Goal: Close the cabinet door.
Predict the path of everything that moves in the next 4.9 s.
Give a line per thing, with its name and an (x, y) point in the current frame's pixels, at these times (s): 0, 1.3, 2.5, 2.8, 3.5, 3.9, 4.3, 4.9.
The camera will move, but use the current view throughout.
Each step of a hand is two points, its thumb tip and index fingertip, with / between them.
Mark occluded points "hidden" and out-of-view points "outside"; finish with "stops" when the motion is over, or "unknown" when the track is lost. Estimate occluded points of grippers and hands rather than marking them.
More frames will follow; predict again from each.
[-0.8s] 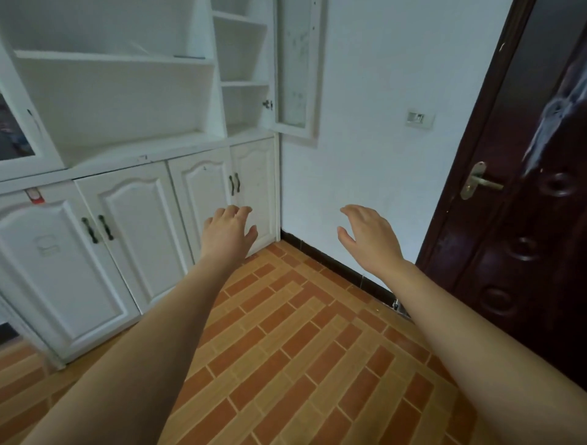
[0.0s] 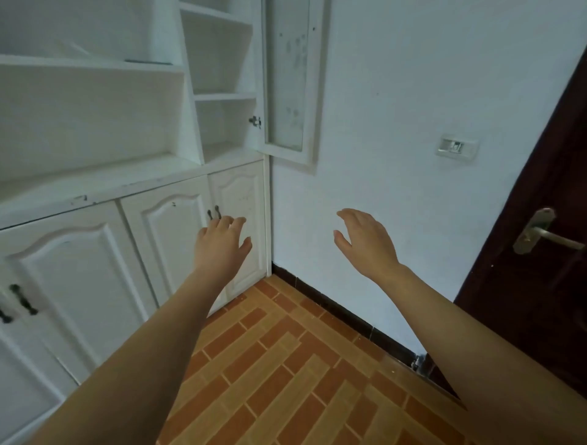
white glass-paneled cabinet door: (288, 78) (288, 78) (304, 84) (302, 84) (277, 84) (257, 84) (240, 82) (234, 80)
left hand: (248, 236)/(240, 217) (265, 153)/(260, 145) (260, 150)/(254, 143) (256, 150)/(249, 143) (232, 146)/(226, 138) (213, 149)/(207, 141) (202, 142)/(198, 133) (195, 141)/(190, 132)
right hand: (337, 230)/(340, 213) (311, 148)/(314, 142) (310, 136)/(313, 131) (308, 134)/(310, 132) (278, 137)/(281, 129) (260, 135)/(259, 124) (237, 142)/(232, 129) (230, 145)/(221, 126)

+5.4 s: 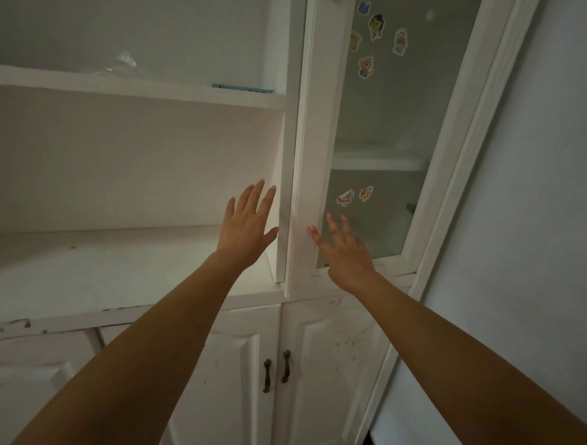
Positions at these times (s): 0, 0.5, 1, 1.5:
left hand: (280, 224)/(271, 183) (306, 212)/(305, 163) (307, 209)/(303, 159) (302, 205)/(299, 158)
right hand: (338, 262)/(312, 220) (338, 254)/(322, 213) (350, 252)/(349, 210) (348, 249)/(347, 208)

